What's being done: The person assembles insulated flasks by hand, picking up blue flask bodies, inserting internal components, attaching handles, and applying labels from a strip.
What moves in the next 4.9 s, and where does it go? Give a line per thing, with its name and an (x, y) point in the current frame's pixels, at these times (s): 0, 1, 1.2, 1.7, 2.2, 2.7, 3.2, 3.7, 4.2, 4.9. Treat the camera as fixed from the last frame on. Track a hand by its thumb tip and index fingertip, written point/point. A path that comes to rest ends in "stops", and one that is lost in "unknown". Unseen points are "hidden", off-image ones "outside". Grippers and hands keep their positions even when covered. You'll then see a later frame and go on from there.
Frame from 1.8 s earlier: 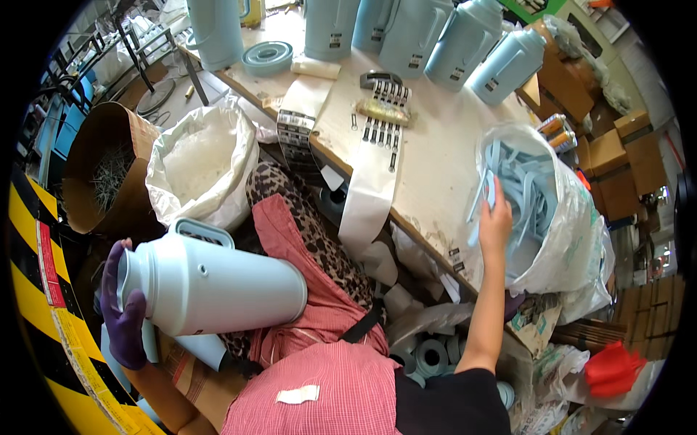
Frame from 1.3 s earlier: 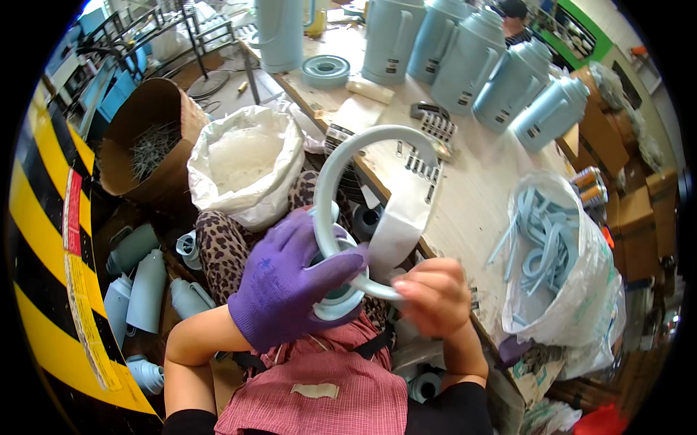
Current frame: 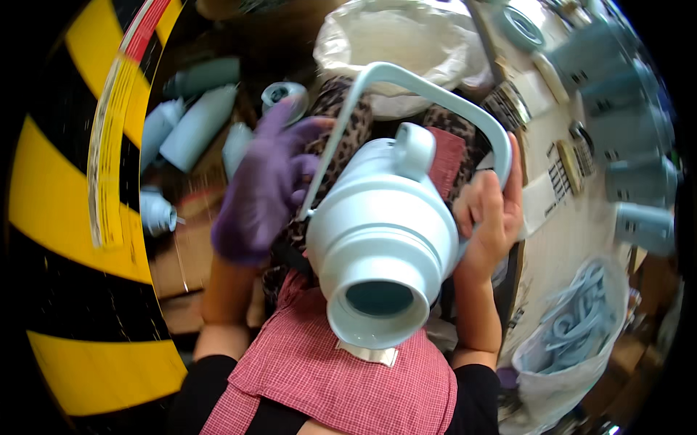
light blue flask body: (381, 228) (361, 252) (345, 240) (570, 136) (639, 230) stops
light blue carrying handle: (436, 92) (406, 110) (456, 84) (484, 148) hidden hidden hidden hidden hidden hidden
light blue flask body: (237, 150) (237, 150) (237, 150) (237, 150) (237, 150) (240, 166) (316, 110) (339, 218) hidden outside
left hand: (293, 152)/(310, 112) (349, 188)/(359, 167) (331, 233)/(353, 193) (330, 128)/(340, 108) (245, 140)/(238, 135) (268, 151)/(251, 150) (348, 264)/(326, 212) (390, 219)/(434, 127) unknown
right hand: (489, 177)/(502, 138) (499, 202)/(509, 161) (549, 245)/(532, 156) (581, 200)/(577, 187) (628, 244)/(628, 250) (569, 192)/(576, 181) (465, 60)/outside (405, 209)/(415, 170) outside (400, 69)/(398, 70)

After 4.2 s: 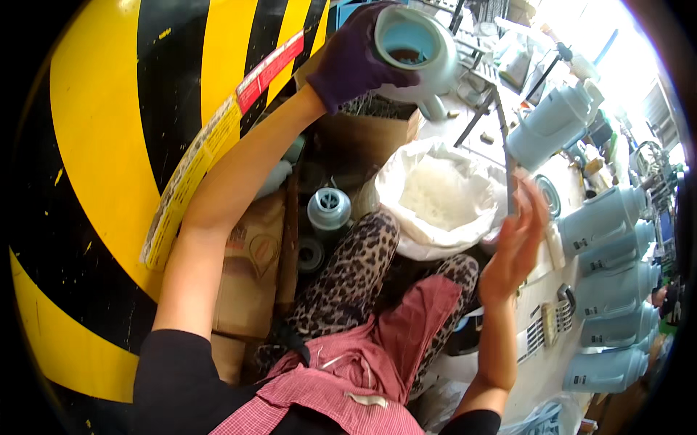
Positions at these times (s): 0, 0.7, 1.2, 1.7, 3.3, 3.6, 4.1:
light blue flask body: (417, 57) (375, 232) (417, 298) (414, 303) (403, 285) (402, 284) (404, 290)
white gasket ring: hidden hidden (466, 268) (419, 312) hidden hidden hidden
left hand: (423, 83)/(409, 14) (351, 237)/(319, 161) (407, 335)/(433, 273) (410, 344)/(407, 303) (397, 172)/(402, 182) (440, 210)/(436, 207) (387, 218)/(393, 212)
right hand: (501, 219)/(523, 182) (433, 214)/(431, 213) (475, 276)/(473, 255) (426, 310)/(426, 291) (513, 278)/(537, 274) (526, 280)/(531, 277) (529, 281)/(532, 278)

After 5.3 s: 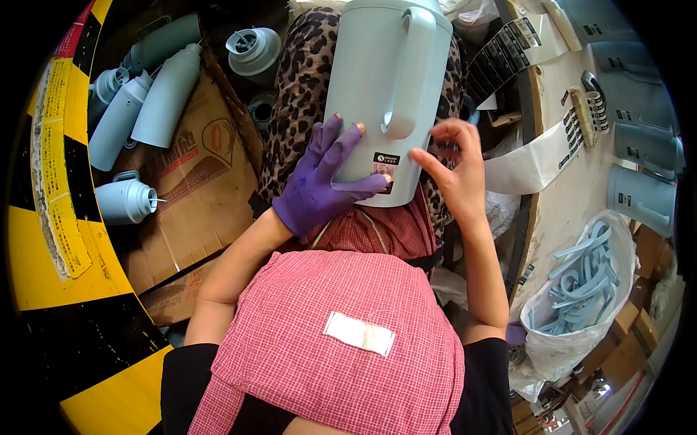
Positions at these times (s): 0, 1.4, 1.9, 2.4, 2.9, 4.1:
narrow black sticker: hidden (555, 161) (560, 158) (561, 161) (552, 175) (407, 48)
left hand: (362, 186)/(380, 178) outside (264, 49)/(275, 35) (241, 96)/(251, 82) (253, 110)/(261, 95) (384, 34)/(359, 34)
right hand: (405, 154)/(429, 130) (560, 165)/(564, 161) (563, 159)/(565, 156) (563, 160)/(568, 154) (551, 178)/(555, 176) (427, 50)/(437, 53)

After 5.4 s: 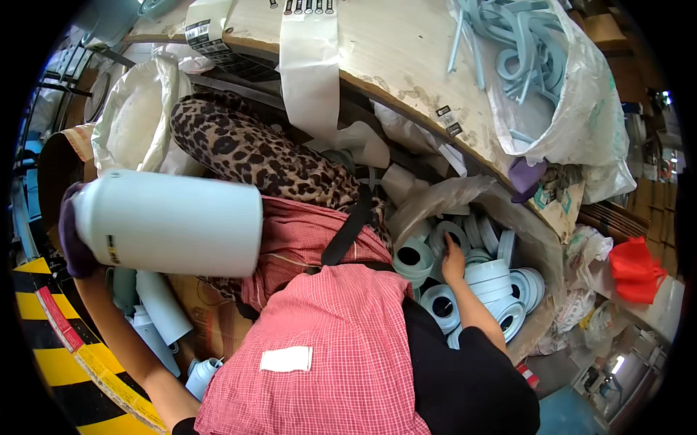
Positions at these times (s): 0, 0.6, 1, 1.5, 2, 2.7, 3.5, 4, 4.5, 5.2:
light blue flask body: (169, 223) (173, 176) (198, 180) (263, 189) (215, 183) (198, 225) (210, 221) (201, 213) (153, 233) (150, 238)
narrow black sticker: (112, 249) (121, 235) (145, 247) (200, 263) (175, 285) (159, 290) (175, 288) (156, 307) hidden hidden
round light blue base cap: (449, 238) (449, 238) (451, 242) (364, 112) (232, 92) (234, 175) (266, 157) (305, 135) (256, 210) hidden
light blue carrying handle: hidden hidden hidden hidden hidden hidden hidden hidden (527, 49) (158, 298)
left hand: (82, 202)/(88, 181) (98, 232)/(105, 213) (123, 239)/(125, 224) (170, 250)/(173, 234) (144, 277)/(139, 253) (128, 293)/(129, 273) (139, 287)/(129, 277) (124, 299)/(113, 282) (80, 268)/(54, 234) (167, 306)/(85, 259)
right hand: (446, 254)/(444, 238) (462, 236)/(473, 225) (462, 237)/(478, 228) (472, 138)/(463, 88) (343, 114)/(330, 81) (253, 179)/(242, 113) (287, 149)/(288, 97) (393, 53)/(359, 19) (524, 64)/(540, 59) (222, 216)/(158, 227)

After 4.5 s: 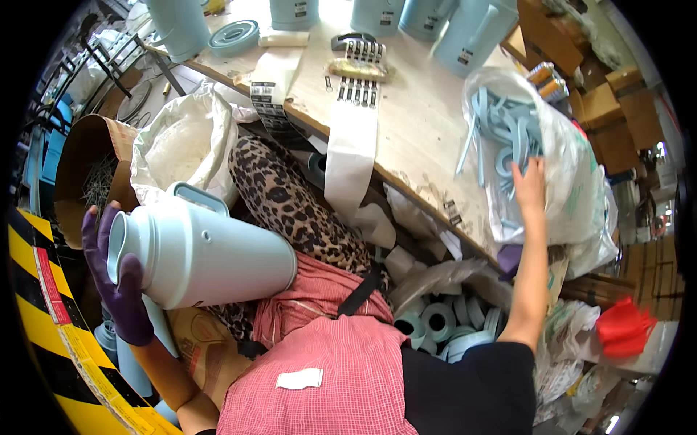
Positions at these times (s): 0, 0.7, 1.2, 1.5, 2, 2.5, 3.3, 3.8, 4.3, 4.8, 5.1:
light blue flask body: (202, 253) (206, 257) (172, 294) (164, 302) (239, 321) (252, 317) (222, 160) (448, 14) (497, 36) (499, 38) (495, 24)
black rectangular label: hidden hidden hidden hidden hidden hidden hidden (425, 53) (495, 70) (491, 72) (479, 56)
light blue carrying handle: (521, 147) (227, 303) (115, 136) (131, 187) (164, 221) (176, 214) (171, 339) (410, 2) (469, 28) (470, 30) (473, 3)
left hand: (124, 254)/(96, 210) (231, 312)/(168, 248) (195, 325)/(115, 307) (208, 347)/(130, 311) (190, 308)/(181, 278) (195, 299)/(189, 267) (146, 220)/(137, 209) (185, 290)/(183, 281) (208, 305)/(198, 299) (203, 300)/(198, 291) (198, 304)/(199, 294)
right hand: (517, 161)/(531, 155) (290, 255)/(253, 248) (222, 108)/(201, 83) (214, 142)/(201, 129) (234, 222)/(228, 155) (247, 220)/(243, 159) (267, 111)/(247, 122) (458, 31)/(470, 30) (521, 24)/(541, 34) (522, 1)/(531, 2) outside

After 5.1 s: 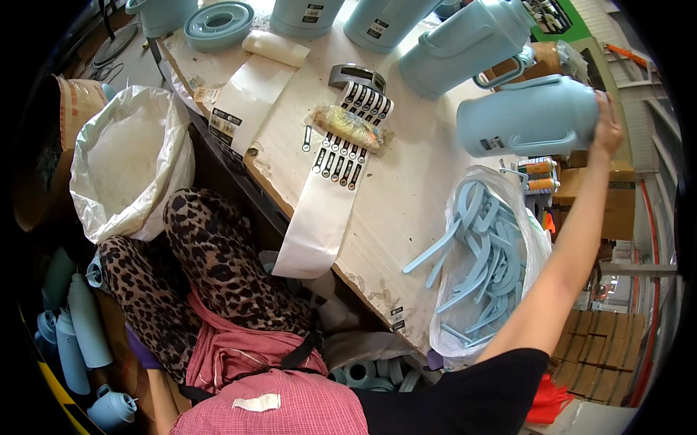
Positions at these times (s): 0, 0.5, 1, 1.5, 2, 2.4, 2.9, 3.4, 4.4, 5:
light blue flask body: (527, 117) (487, 123) (465, 112) stops
black rectangular label: (492, 144) (466, 144) hidden hidden hidden hidden hidden hidden (392, 156) (392, 156)
light blue carrying handle: (517, 85) (493, 83) hidden hidden hidden hidden hidden hidden hidden hidden
light blue flask body: (89, 322) (89, 322) (89, 322) (89, 322) (89, 322) (89, 322) (89, 322) (136, 330) (106, 338) (122, 370)
light blue flask body: (72, 352) (72, 352) (72, 352) (72, 352) (85, 365) (95, 358) stops
light blue flask body: (111, 410) (111, 410) (111, 410) (111, 410) (111, 410) (111, 410) (134, 422) (177, 388) stops
left hand: (133, 323)/(134, 310) (129, 321)/(137, 309) (145, 321)/(143, 312) (75, 322)/(71, 325) (99, 347)/(92, 350) (84, 355)/(85, 357) (119, 404)/(121, 412) (118, 340)/(109, 338) (108, 382)/(103, 381) (136, 408)/(81, 381)
right hand: (599, 93)/(604, 92) (569, 79)/(576, 81) (485, 135)/(505, 133) (301, 150)/(315, 124) (188, 222)/(187, 218) (186, 217)/(185, 216) (190, 218)/(189, 215) (179, 220)/(184, 213) (120, 373)/(74, 360) (136, 394)/(119, 394)

